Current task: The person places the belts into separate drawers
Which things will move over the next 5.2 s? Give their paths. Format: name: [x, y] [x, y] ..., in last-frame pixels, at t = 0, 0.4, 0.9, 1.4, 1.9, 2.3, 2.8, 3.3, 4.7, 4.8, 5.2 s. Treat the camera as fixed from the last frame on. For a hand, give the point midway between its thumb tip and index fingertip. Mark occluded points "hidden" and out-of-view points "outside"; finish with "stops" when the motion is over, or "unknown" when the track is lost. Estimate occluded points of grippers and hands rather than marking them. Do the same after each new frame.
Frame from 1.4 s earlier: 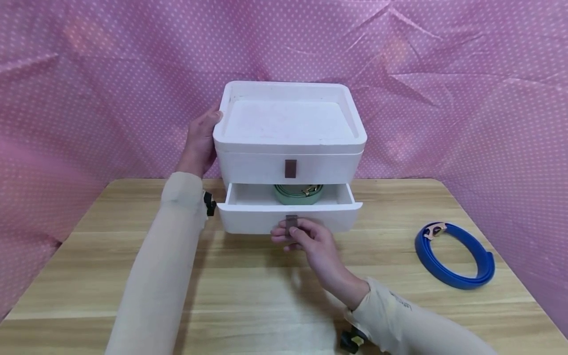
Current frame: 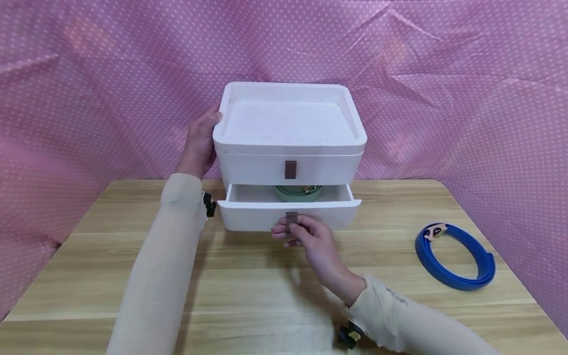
right hand: [281, 222] [281, 222] [281, 221] [281, 219] [280, 218] [279, 217] [279, 215] [278, 214] stops

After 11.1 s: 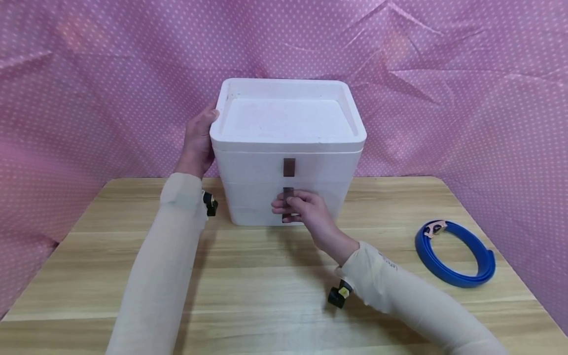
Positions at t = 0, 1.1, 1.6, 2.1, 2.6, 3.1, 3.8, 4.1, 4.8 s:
right hand: [278, 198] [290, 222] [287, 223] [284, 224] [283, 223] [285, 223] [286, 226] [285, 229] [284, 232]

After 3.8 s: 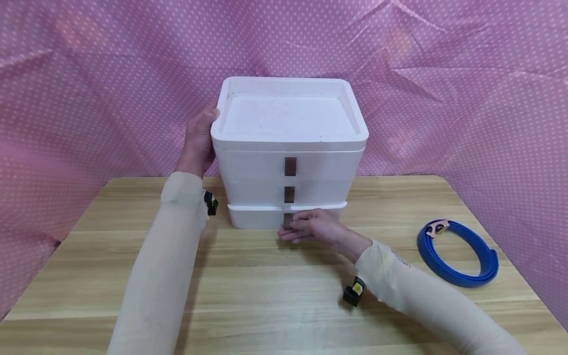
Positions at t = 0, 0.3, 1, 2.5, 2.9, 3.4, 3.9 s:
white bottom drawer with brown tab: [288, 217] [287, 218] [287, 221] [287, 223] [287, 226] stops
right hand: [287, 226] [286, 229] [285, 232] [285, 239] [285, 241] [285, 245] [285, 246]

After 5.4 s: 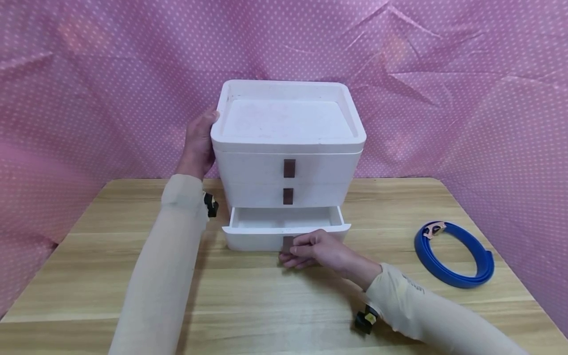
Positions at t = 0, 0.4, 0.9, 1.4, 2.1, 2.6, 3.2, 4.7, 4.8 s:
right hand: [285, 253] [285, 256] [284, 258] [283, 255] [281, 258] [282, 258] [284, 262] [285, 265] [285, 267]

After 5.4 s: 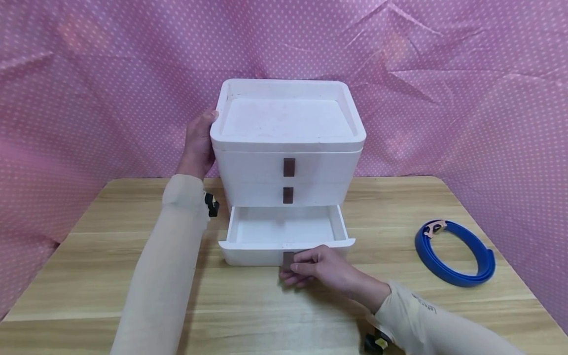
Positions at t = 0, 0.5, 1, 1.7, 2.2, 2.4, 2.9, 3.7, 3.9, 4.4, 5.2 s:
right hand: [284, 269] [284, 272] [283, 276] [283, 277] [283, 278] [284, 280] [283, 283] [286, 282] [294, 282] [365, 257] [425, 260]

